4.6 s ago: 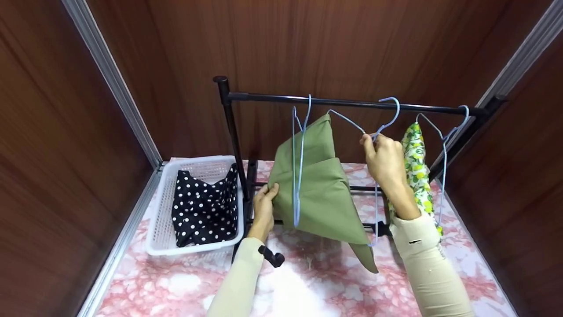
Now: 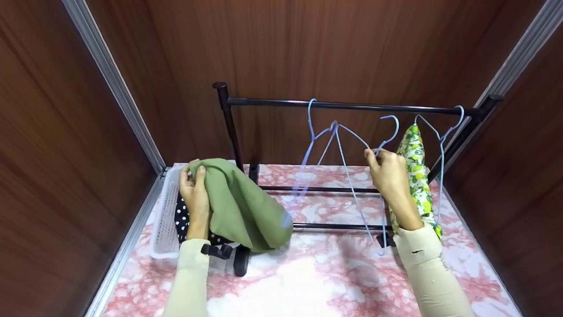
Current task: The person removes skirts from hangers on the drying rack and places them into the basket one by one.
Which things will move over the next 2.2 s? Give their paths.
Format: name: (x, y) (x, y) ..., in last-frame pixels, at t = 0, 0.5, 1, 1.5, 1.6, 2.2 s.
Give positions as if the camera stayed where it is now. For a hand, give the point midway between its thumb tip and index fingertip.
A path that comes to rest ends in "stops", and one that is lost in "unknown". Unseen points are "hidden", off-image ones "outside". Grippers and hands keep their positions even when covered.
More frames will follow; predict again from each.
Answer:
olive green skirt: (239, 208) (227, 199) (215, 188) (206, 179) (203, 177) (190, 166)
light blue wire hanger: (365, 172) (365, 170) (366, 166) (364, 162) (364, 160) (365, 156)
left hand: (204, 162) (187, 155) (171, 144) (153, 134) (150, 133) (130, 119)
right hand: (374, 156) (375, 155) (375, 151) (375, 147) (375, 146) (373, 137)

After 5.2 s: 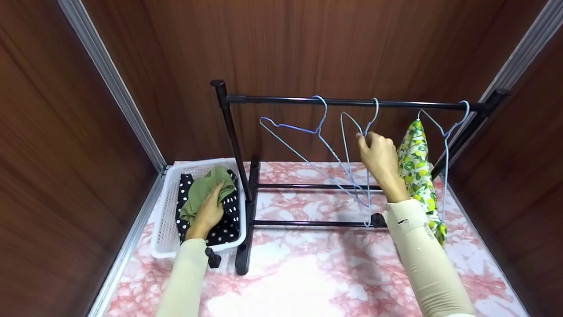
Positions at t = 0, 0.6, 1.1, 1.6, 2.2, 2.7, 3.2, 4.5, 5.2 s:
lemon print skirt: (418, 179) (418, 179) (418, 179) (418, 179) (418, 179) (418, 179) (418, 179) (418, 179) (397, 204)
left hand: (227, 188) (232, 197) (230, 196) (230, 179) (235, 155) (245, 144) stops
right hand: (367, 139) (367, 137) (367, 137) (365, 138) (368, 135) (389, 132) (420, 127) (447, 139) (441, 136)

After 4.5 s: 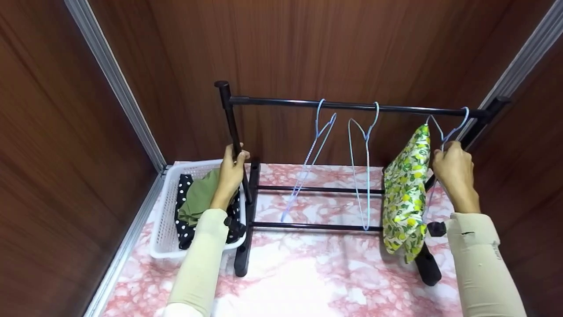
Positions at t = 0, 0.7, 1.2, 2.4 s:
light blue wire hanger: (437, 160) (436, 162) (434, 162) (423, 158)
right hand: (447, 145) (441, 141) (441, 142) (428, 134)

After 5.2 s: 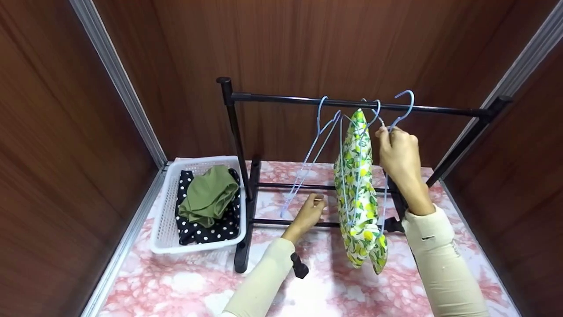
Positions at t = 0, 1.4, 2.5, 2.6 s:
lemon print skirt: (358, 192) (341, 197) (326, 194) (325, 194)
light blue wire hanger: (383, 152) (372, 155) (367, 162) (369, 162)
left hand: (330, 196) (321, 192) (292, 180) (290, 178)
right hand: (385, 128) (372, 131) (373, 139) (376, 139)

